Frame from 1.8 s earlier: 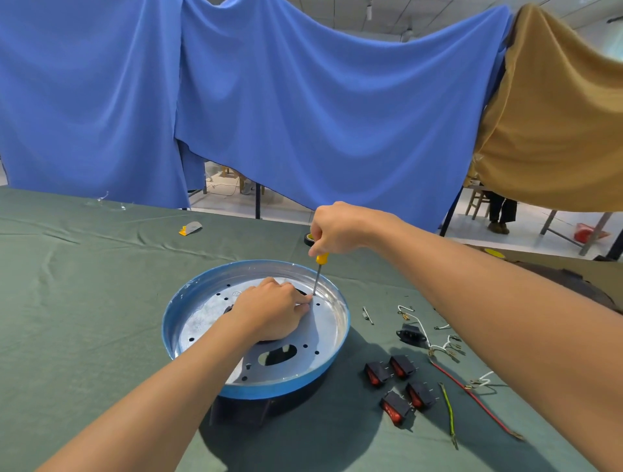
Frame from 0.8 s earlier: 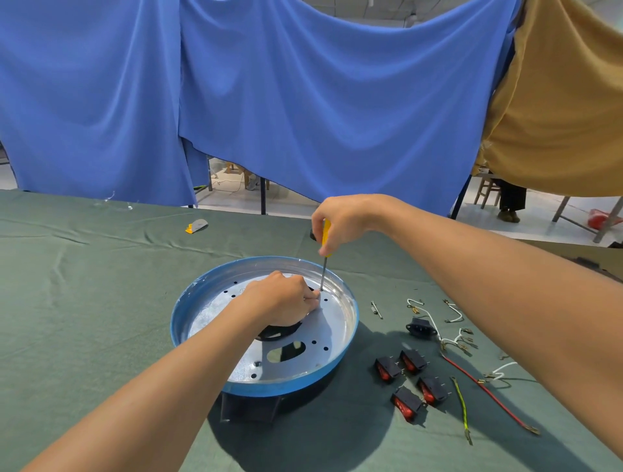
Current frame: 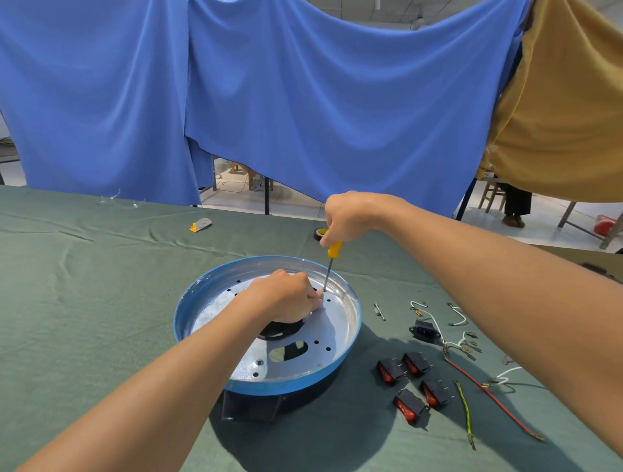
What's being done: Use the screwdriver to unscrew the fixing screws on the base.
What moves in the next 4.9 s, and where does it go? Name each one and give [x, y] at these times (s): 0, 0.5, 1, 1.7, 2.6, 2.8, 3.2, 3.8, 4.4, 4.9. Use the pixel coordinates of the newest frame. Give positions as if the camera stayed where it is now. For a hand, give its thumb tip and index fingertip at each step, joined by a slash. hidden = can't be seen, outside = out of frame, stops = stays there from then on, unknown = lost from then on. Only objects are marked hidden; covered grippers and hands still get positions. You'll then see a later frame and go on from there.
right hand: [320, 239]/[343, 239] [326, 239]/[338, 239] [321, 237]/[333, 236] [321, 241]/[334, 237] [317, 227]/[347, 229] [332, 232]/[344, 232] [330, 236]/[338, 237] [332, 234]/[337, 236] [317, 235]/[342, 240] [320, 226]/[349, 232]

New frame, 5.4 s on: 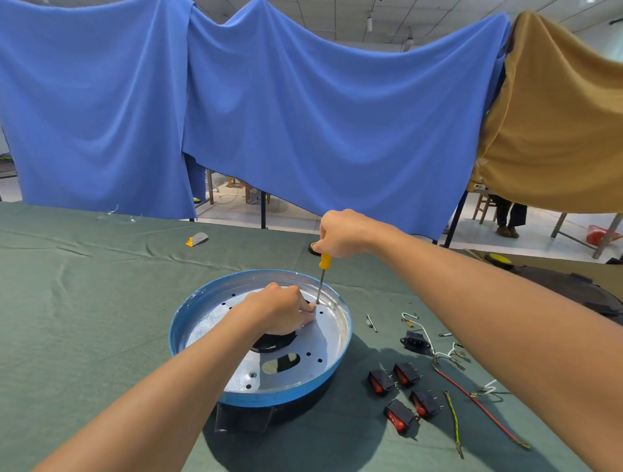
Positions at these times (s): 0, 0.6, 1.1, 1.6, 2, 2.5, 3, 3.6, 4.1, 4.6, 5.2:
yellow-handled screwdriver: [324, 266] [329, 266] [328, 267] [326, 267] [323, 266] [325, 266] [325, 266] [324, 265] [322, 265] [327, 267] [355, 251]
left hand: [315, 309]/[309, 305] [315, 308]/[311, 305] [315, 308]/[313, 306] [314, 309]/[310, 305] [314, 309]/[311, 305] [313, 309]/[313, 305] [314, 309]/[311, 304] [314, 299]/[313, 305] [312, 298]/[312, 293] [314, 301]/[320, 299] [314, 295]/[319, 298]
right hand: [318, 246]/[332, 250] [315, 246]/[339, 248] [320, 250]/[337, 251] [319, 254]/[334, 255] [314, 260]/[329, 255] [311, 243]/[336, 246] [328, 248]/[333, 250] [330, 249]/[329, 244] [327, 251]/[324, 246] [315, 248]/[334, 251] [357, 238]/[362, 240]

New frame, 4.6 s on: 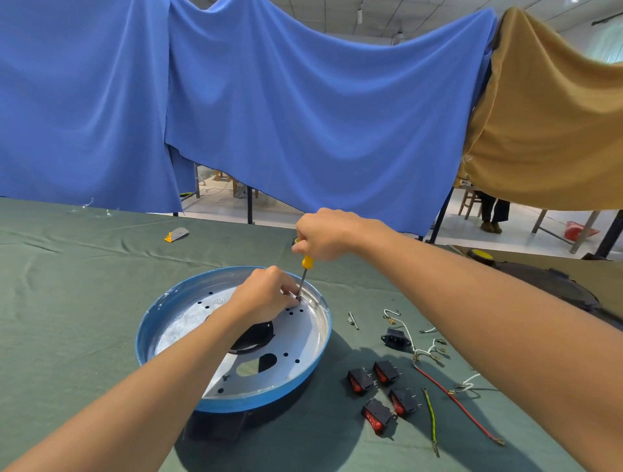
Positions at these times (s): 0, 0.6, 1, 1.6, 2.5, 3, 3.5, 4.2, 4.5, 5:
yellow-handled screwdriver: [308, 265] [336, 249] [325, 293] [323, 296] [324, 296] [324, 297] [325, 297] [342, 283] [385, 255] [377, 280]
long silver screw: [298, 299] hidden hidden hidden hidden hidden hidden [296, 284] [322, 275] [348, 290]
left hand: [295, 299]/[301, 296] [295, 292]/[300, 296] [302, 289]/[306, 289] [299, 286]/[289, 292] [293, 288]/[296, 293] [303, 293]/[305, 285] [306, 293]/[305, 282] [292, 255]/[279, 266] [313, 252]/[299, 269] [337, 272]/[322, 283]
right hand: [295, 245]/[315, 248] [338, 234]/[343, 237] [325, 290]/[327, 298] [321, 295]/[325, 310] [321, 295]/[325, 307] [322, 294]/[326, 304] [323, 295]/[328, 306] [340, 281]/[340, 303] [362, 268]/[374, 274] [352, 295]/[357, 303]

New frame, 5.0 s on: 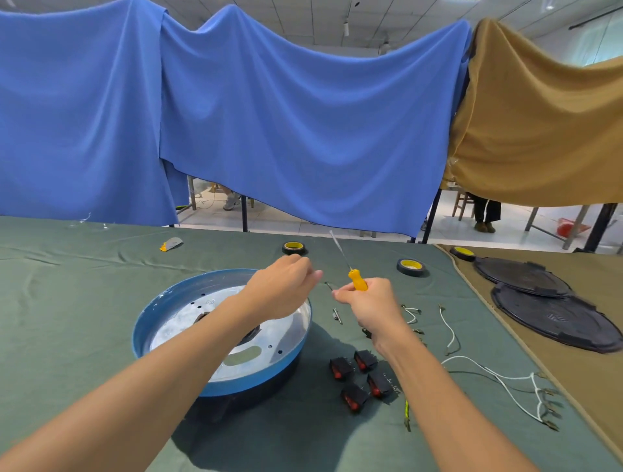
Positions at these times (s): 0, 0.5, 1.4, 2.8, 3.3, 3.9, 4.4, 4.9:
yellow-handled screwdriver: [354, 275] [318, 295] [307, 273] [293, 265] [282, 268] [258, 268] [259, 269] [259, 274]
round blue-rimmed appliance base: [222, 332] [222, 332] [215, 327] [201, 340] [198, 339] [190, 330] [191, 335] [187, 329]
long silver screw: [328, 286] [323, 298] [315, 317] stops
left hand: [317, 269]/[304, 281] [278, 294]/[274, 290] [271, 296]/[255, 292] [257, 318]/[232, 312] [254, 314]/[236, 314] [248, 300]/[231, 299] [241, 307]/[227, 309] [238, 299]/[225, 306]
right hand: [332, 291]/[336, 297] [321, 305]/[330, 309] [305, 295]/[310, 292] [288, 259]/[297, 261] [283, 259]/[294, 260] [251, 255]/[255, 247] [251, 256]/[259, 249] [255, 260]/[262, 254]

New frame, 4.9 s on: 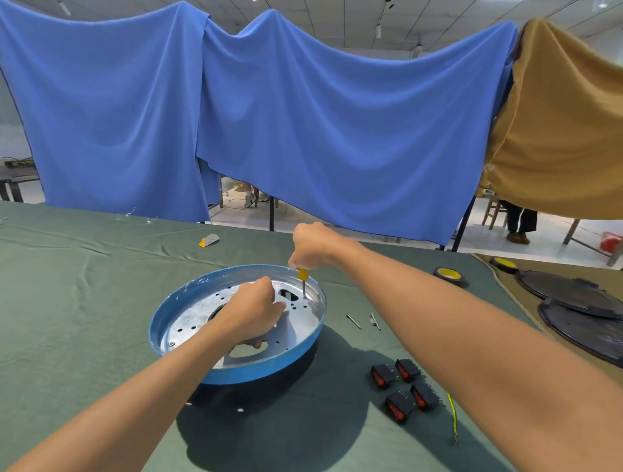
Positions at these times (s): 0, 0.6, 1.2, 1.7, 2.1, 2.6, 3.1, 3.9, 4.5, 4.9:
yellow-handled screwdriver: [303, 274] [301, 230] [297, 248] [304, 271] [309, 286] [308, 263] [307, 259] [313, 268] [310, 276] [312, 283]
round blue-rimmed appliance base: [237, 324] [221, 312] [224, 317] [237, 322] [241, 327] [239, 314] [239, 317] [246, 314] [242, 318] [243, 322]
short metal screw: [305, 298] [301, 292] [297, 286] [308, 297] [309, 306] [312, 286] [312, 289] hidden hidden [315, 307]
left hand: [281, 298]/[269, 304] [271, 285]/[258, 293] [273, 290]/[259, 298] [283, 296]/[271, 303] [287, 308]/[275, 316] [288, 293]/[269, 302] [290, 296]/[270, 306] [292, 291]/[273, 304] [291, 300]/[270, 313] [294, 311]/[272, 317]
right hand: [298, 260]/[307, 255] [302, 213]/[311, 204] [294, 236]/[300, 226] [302, 254]/[303, 252] [304, 278]/[313, 280] [299, 245]/[305, 247] [294, 257]/[304, 246] [307, 258]/[313, 245] [308, 266]/[314, 256] [307, 276]/[311, 264]

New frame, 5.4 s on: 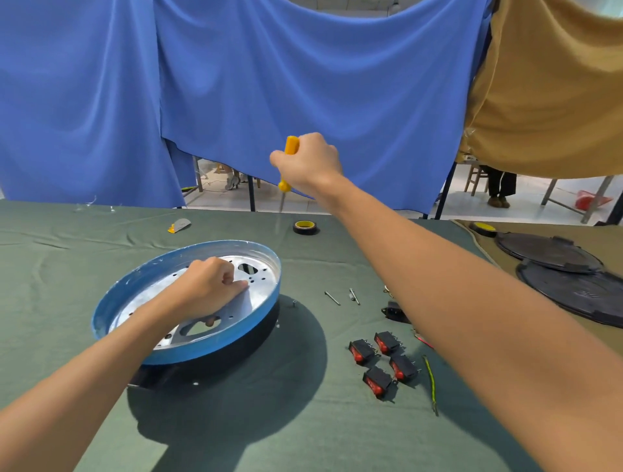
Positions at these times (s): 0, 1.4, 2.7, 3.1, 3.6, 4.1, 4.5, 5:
yellow-handled screwdriver: [285, 183] [329, 279] [345, 276] [336, 276] [333, 278] [337, 259] [312, 268] [309, 270]
round blue-rimmed appliance base: [187, 303] [219, 304] [228, 300] [228, 300] [229, 300] [230, 298] [228, 305] [228, 311]
left hand: [244, 279]/[221, 291] [268, 280]/[257, 294] [276, 278]/[265, 288] [277, 279]/[267, 285] [276, 280]/[266, 288] [282, 277]/[265, 291] [262, 296]/[235, 319] [277, 304]/[251, 318]
right hand: [278, 158]/[297, 160] [333, 290]/[334, 291] [346, 289]/[353, 285] [339, 287]/[342, 282] [327, 295]/[337, 286] [313, 263]/[340, 271] [318, 285]/[314, 285] [322, 285]/[320, 287]

